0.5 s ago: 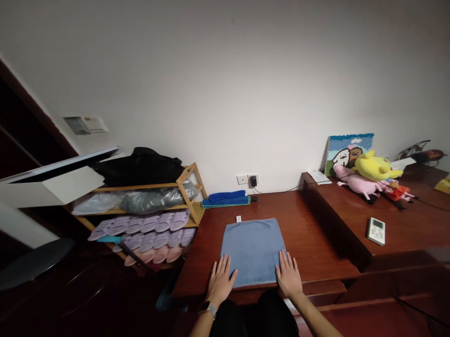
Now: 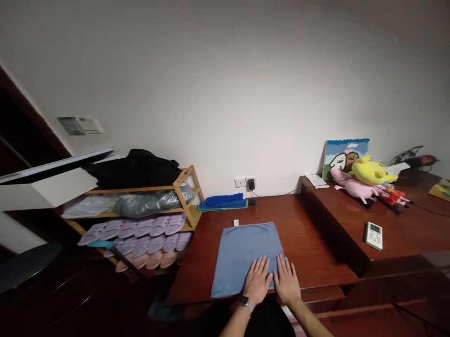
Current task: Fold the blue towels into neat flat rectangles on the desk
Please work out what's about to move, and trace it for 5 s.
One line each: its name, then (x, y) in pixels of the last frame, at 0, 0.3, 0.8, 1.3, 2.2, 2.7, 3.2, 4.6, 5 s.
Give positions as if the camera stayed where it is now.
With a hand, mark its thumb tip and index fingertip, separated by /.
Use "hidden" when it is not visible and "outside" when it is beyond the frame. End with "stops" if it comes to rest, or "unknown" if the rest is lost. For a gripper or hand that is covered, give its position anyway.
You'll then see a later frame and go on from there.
light blue towel with white tag: (248, 256) (248, 256) (248, 256) (248, 256) (248, 256) (248, 256) (248, 256) (278, 235) (286, 216)
left hand: (270, 274)/(269, 258) (236, 274)/(233, 258) (231, 275)/(227, 260) (231, 275)/(226, 260) (254, 233)/(252, 225) (232, 234)/(230, 226) (214, 244)/(212, 235) (201, 252)/(201, 246) (201, 253)/(202, 246)
right hand: (274, 272)/(277, 258) (274, 272)/(277, 258) (274, 272)/(277, 257) (273, 254)/(274, 245) (266, 233)/(269, 224) (265, 233)/(269, 224) (266, 233)/(269, 224) (280, 244)/(282, 234) (286, 224)/(287, 217)

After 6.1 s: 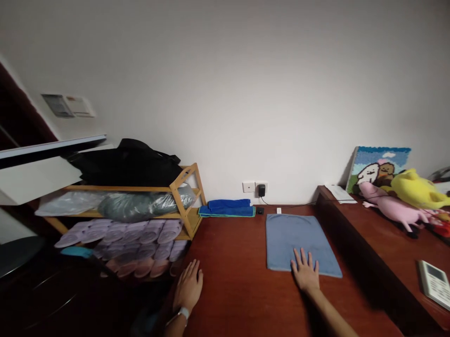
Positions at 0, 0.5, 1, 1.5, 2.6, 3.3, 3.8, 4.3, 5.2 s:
light blue towel with white tag: (298, 242) (268, 293) (263, 292) (259, 288) stops
left hand: (200, 270)/(199, 260) (239, 287)/(242, 276) (254, 317)/(252, 293) (231, 303)/(229, 284) (228, 315)/(224, 291) (295, 301)/(293, 281) (229, 293)/(224, 276) (239, 290)/(236, 270) (230, 280)/(227, 265)
right hand: (293, 263)/(296, 250) (264, 331)/(267, 305) (296, 315)/(298, 292) (294, 309)/(296, 288) (294, 304)/(296, 284) (295, 299)/(294, 279) (294, 296)/(295, 278) (288, 282)/(289, 266) (288, 276)/(289, 262)

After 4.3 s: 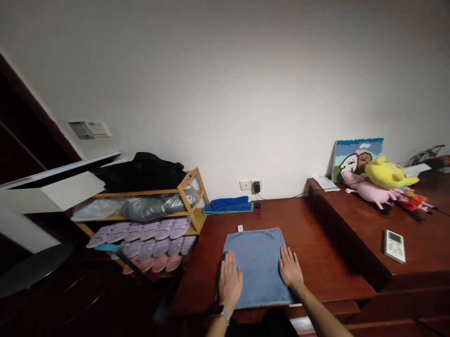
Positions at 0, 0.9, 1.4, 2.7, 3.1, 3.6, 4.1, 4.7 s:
left hand: (240, 266)/(237, 252) (232, 261)/(229, 250) (245, 255)/(242, 244) (232, 248)/(228, 240) (275, 238)/(273, 229) (234, 239)/(232, 231) (239, 235)/(238, 227) (232, 234)/(234, 231)
right hand: (280, 258)/(282, 246) (280, 253)/(282, 243) (278, 248)/(280, 238) (275, 237)/(277, 228) stops

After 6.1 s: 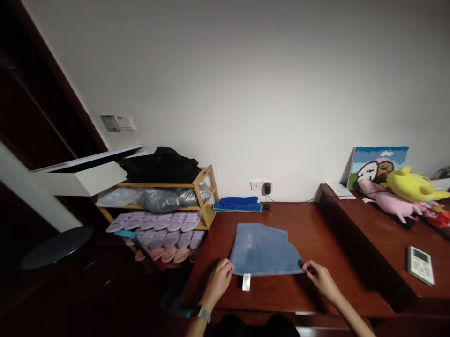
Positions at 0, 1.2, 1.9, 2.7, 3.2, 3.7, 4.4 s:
light blue towel with white tag: (262, 251) (263, 262) stops
left hand: (225, 273)/(233, 273) (232, 294)/(238, 290) (241, 286)/(239, 271) (273, 278)/(275, 263) (238, 270)/(234, 258) (233, 277)/(236, 262) (273, 263)/(271, 251)
right hand: (305, 269)/(304, 270) (291, 289)/(293, 272) (294, 288)/(294, 272) (292, 279)/(293, 265) (291, 280)/(292, 265) (288, 266)/(290, 254) (288, 267)/(289, 254)

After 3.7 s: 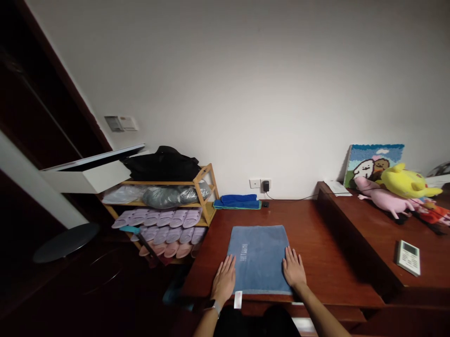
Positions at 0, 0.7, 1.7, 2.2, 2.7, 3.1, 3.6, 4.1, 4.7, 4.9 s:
left hand: (231, 269)/(235, 255) (269, 256)/(268, 245) (242, 253)/(239, 241) (263, 241)/(260, 233) (239, 241)/(237, 232) (238, 242)/(238, 233) (278, 236)/(279, 229) (254, 234)/(254, 225) (241, 232)/(239, 224) (238, 232)/(236, 224)
right hand: (284, 259)/(286, 248) (284, 259)/(286, 248) (280, 248)/(283, 238) (281, 248)/(283, 239) (281, 245)/(283, 235) (279, 240)/(282, 232) (279, 240)/(282, 232) (280, 241)/(283, 231) (276, 235)/(280, 227) (276, 235)/(280, 227)

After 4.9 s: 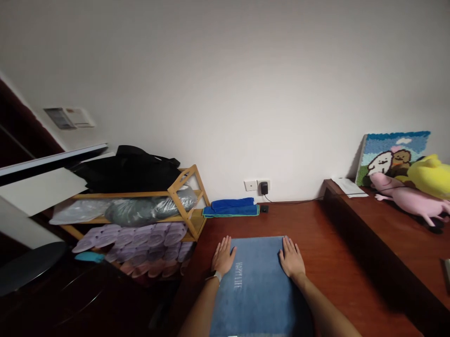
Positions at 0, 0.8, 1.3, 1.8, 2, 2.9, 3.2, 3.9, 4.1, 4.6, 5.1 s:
left hand: (234, 247)/(231, 237) (245, 249)/(240, 238) (267, 256)/(265, 243) (238, 271)/(230, 258) (239, 270)/(231, 257) (268, 279)/(263, 262) (237, 289)/(231, 271) (285, 297)/(284, 277) (270, 299)/(269, 278) (234, 297)/(231, 279) (280, 303)/(279, 283)

